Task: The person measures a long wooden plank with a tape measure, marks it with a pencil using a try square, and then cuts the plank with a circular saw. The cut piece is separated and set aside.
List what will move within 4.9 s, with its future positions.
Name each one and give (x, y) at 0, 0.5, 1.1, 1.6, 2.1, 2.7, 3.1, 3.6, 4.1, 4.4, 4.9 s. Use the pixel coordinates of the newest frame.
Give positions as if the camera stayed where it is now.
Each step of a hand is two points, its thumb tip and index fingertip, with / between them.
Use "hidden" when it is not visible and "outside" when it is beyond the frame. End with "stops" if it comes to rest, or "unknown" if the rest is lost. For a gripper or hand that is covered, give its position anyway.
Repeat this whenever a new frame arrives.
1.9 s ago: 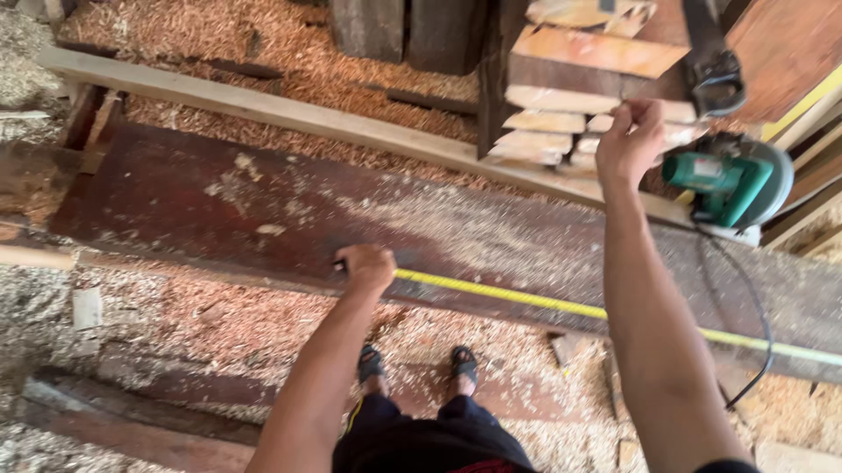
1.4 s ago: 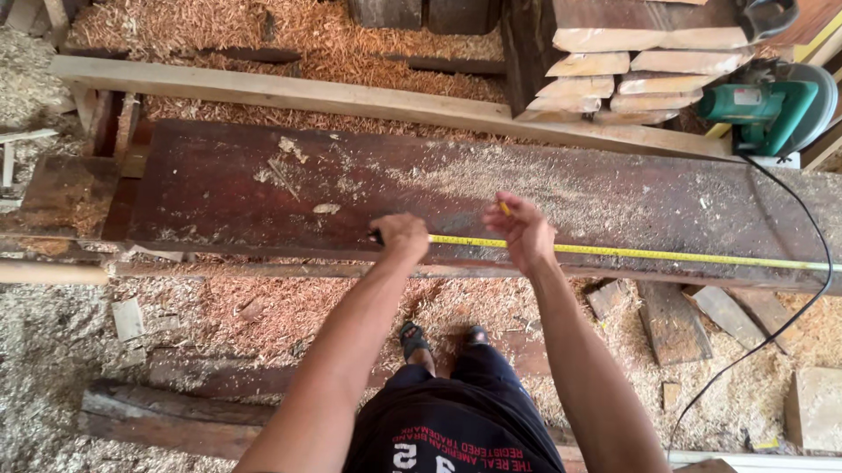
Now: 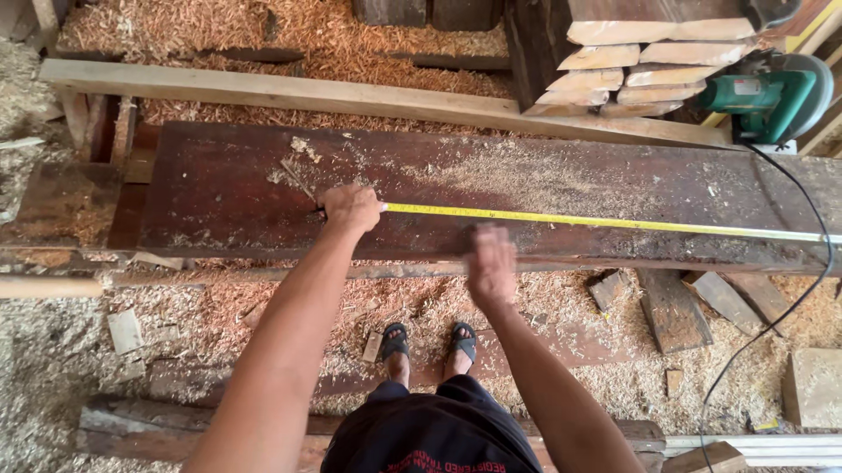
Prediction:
yellow tape measure: (378, 206) (377, 203) (377, 210) (380, 191) (381, 173) (382, 173) (382, 182) (382, 216) (400, 224) (394, 217) (394, 212)
yellow pencil: hidden hidden hidden hidden (393, 203) (431, 213) (454, 219) hidden hidden hidden hidden
left hand: (381, 210)/(354, 217) (375, 203)/(353, 213) (373, 209)/(354, 219) (371, 196)/(353, 204) (386, 170)/(358, 186) (387, 170)/(360, 186) (381, 181)/(357, 193) (376, 219)/(361, 224) (390, 219)/(380, 234) (390, 215)/(375, 232) (390, 214)/(377, 220)
right hand: (476, 250)/(475, 232) (475, 230)/(497, 208) (442, 274)/(449, 236) (483, 245)/(493, 220) (405, 215)/(400, 177) (418, 208)/(446, 175) (424, 232)/(445, 202) (536, 218)/(528, 225) (522, 225)/(525, 215) (520, 230)/(548, 210) (521, 231)/(553, 209)

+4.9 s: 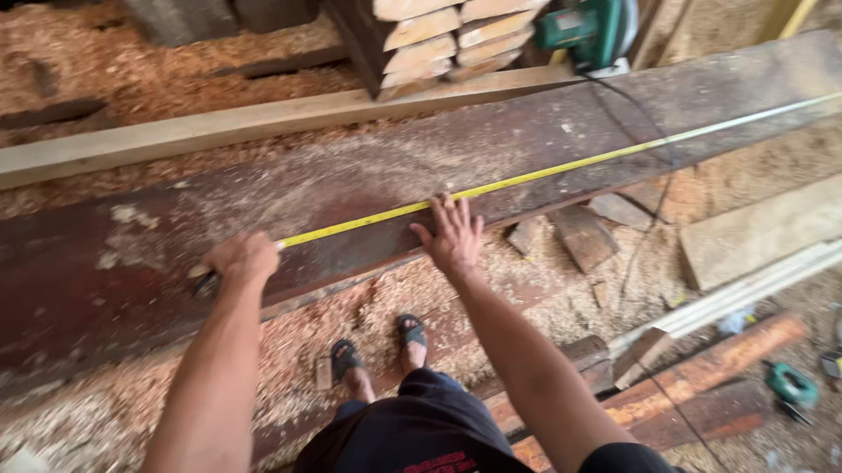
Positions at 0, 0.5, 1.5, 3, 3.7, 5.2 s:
right hand: (409, 223)/(433, 191) (414, 223)/(431, 194) (412, 220)/(429, 194) (379, 225)/(384, 227) stops

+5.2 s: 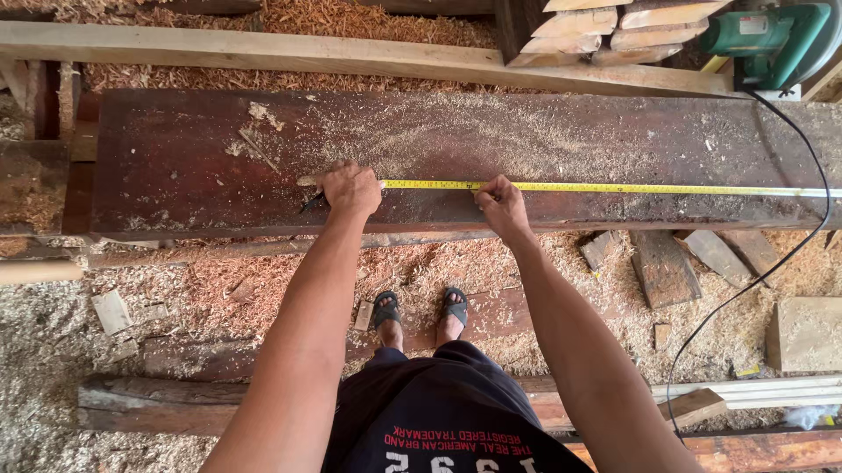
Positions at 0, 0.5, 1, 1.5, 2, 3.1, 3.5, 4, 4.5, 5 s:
yellow tape measure: (379, 184) (378, 184) (377, 185) (376, 185) (371, 185) (392, 185) (444, 188) (494, 204) (576, 213) (525, 201)
yellow pencil: (476, 192) (476, 191) (476, 192) (475, 192) (473, 194) (530, 202) hidden hidden hidden hidden
left hand: (366, 191)/(355, 198) (367, 187)/(355, 198) (365, 188)/(355, 198) (363, 193)/(358, 199) (357, 194)/(353, 201) (391, 187)/(371, 196) (452, 191)/(431, 201) (507, 206)/(483, 221) (580, 214)/(569, 217) (523, 204)/(508, 214)
right hand: (475, 192)/(478, 190) (475, 189)/(478, 190) (474, 188)/(477, 187) (475, 192)/(474, 187) (471, 193)/(473, 191) (543, 181)/(519, 188) (584, 188)/(554, 205) (646, 186)/(641, 186) (737, 205)/(737, 206) (735, 217)/(728, 213)

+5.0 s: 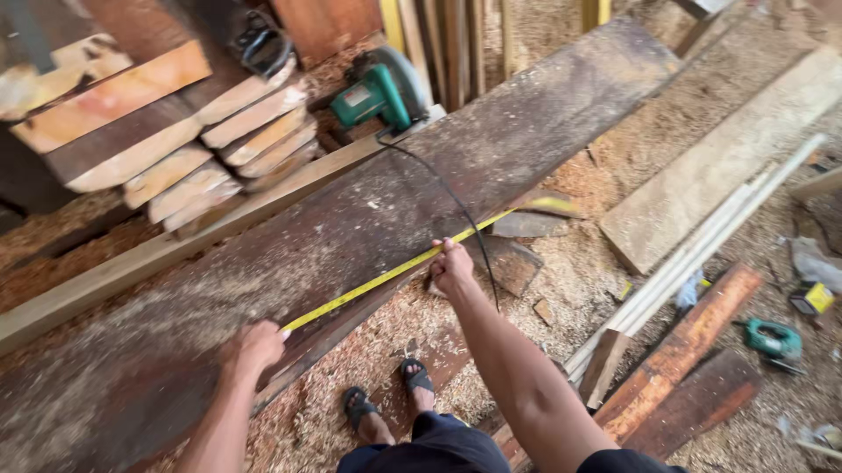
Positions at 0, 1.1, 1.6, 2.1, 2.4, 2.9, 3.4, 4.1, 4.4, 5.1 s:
yellow tape measure: (282, 334) (235, 322) (263, 333) (262, 306) (226, 245) (173, 57) (128, 21) stops
yellow pencil: hidden hidden hidden hidden hidden hidden hidden outside (130, 31) outside
left hand: (279, 339)/(273, 356) (218, 328)/(212, 342) (272, 336)/(261, 349) (258, 261)/(287, 276) (220, 224)/(233, 210) (160, 85)/(107, 42) (93, 51)/(95, 48) (97, 63)/(92, 33) (93, 67)/(92, 34) (110, 65)/(99, 37)
right hand: (449, 233)/(444, 233) (430, 247)/(418, 251) (404, 264)/(407, 256) (273, 274)/(276, 263) (246, 250)/(247, 234) (197, 84)/(215, 59) (159, 59)/(165, 25) outside outside (135, 3)/outside

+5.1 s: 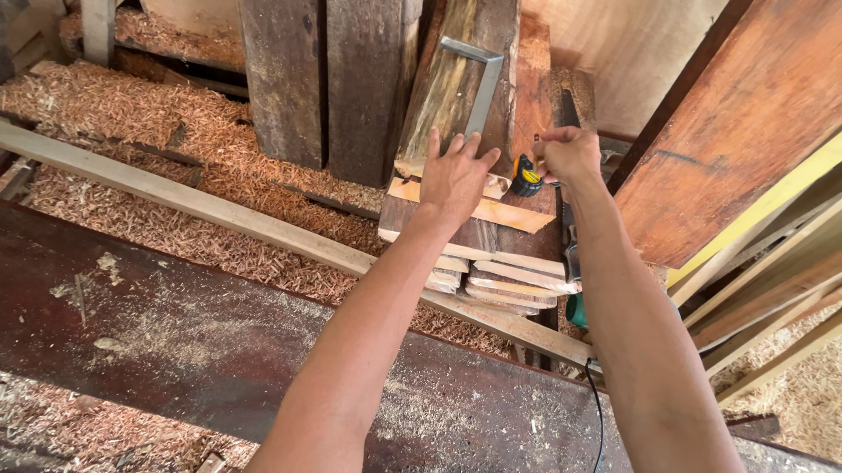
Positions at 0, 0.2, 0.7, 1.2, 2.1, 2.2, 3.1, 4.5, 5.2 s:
yellow pencil: (538, 142) (536, 159) (524, 178) (518, 184) (508, 195) (510, 202) (403, 357) (311, 370) hidden
metal try square: (484, 92) (484, 92) (484, 92) (484, 92) (483, 95) (478, 94) (329, 245) (302, 333) (310, 349)
left hand: (482, 174)/(495, 153) (482, 174)/(496, 152) (487, 176)/(496, 151) (489, 179)/(494, 148) (462, 170)/(470, 145) (454, 163)/(462, 139) (186, 179)/(201, 181) (258, 306)/(253, 294) (315, 301)/(318, 274)
right hand: (538, 147)/(542, 140) (538, 154)/(542, 139) (551, 168)/(556, 163) (525, 208)/(529, 209) (508, 202)/(512, 204) (514, 215)/(516, 217) (426, 326)/(411, 319) (298, 369)/(310, 360) (331, 405)/(337, 388)

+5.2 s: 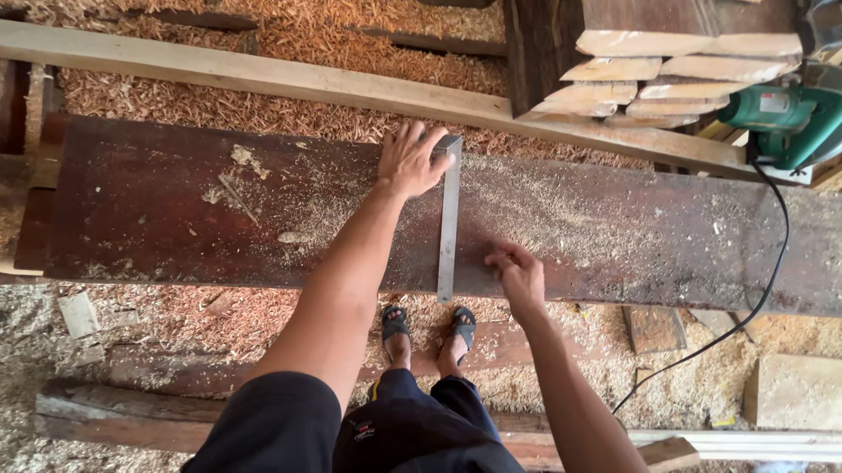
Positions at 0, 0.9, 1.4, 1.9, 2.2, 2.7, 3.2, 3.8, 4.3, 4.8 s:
yellow pencil: hidden hidden hidden (480, 172) (477, 171) (472, 266) (492, 252) (484, 178) (474, 277) (505, 283)
left hand: (454, 158)/(443, 129) (457, 212)/(447, 125) (454, 215)/(448, 128) (457, 215)/(446, 125) (457, 213)/(446, 126) (457, 210)/(446, 124) (458, 211)/(446, 123) (457, 214)/(447, 125) (458, 211)/(449, 122) (461, 208)/(451, 119)
right hand: (500, 253)/(497, 239) (512, 243)/(501, 252) (511, 209)/(511, 213) (487, 177)/(485, 173) (483, 176)/(478, 179) (482, 273)/(479, 278) (497, 253)/(491, 254) (488, 181)/(481, 184) (479, 284)/(477, 286) (507, 293)/(506, 286)

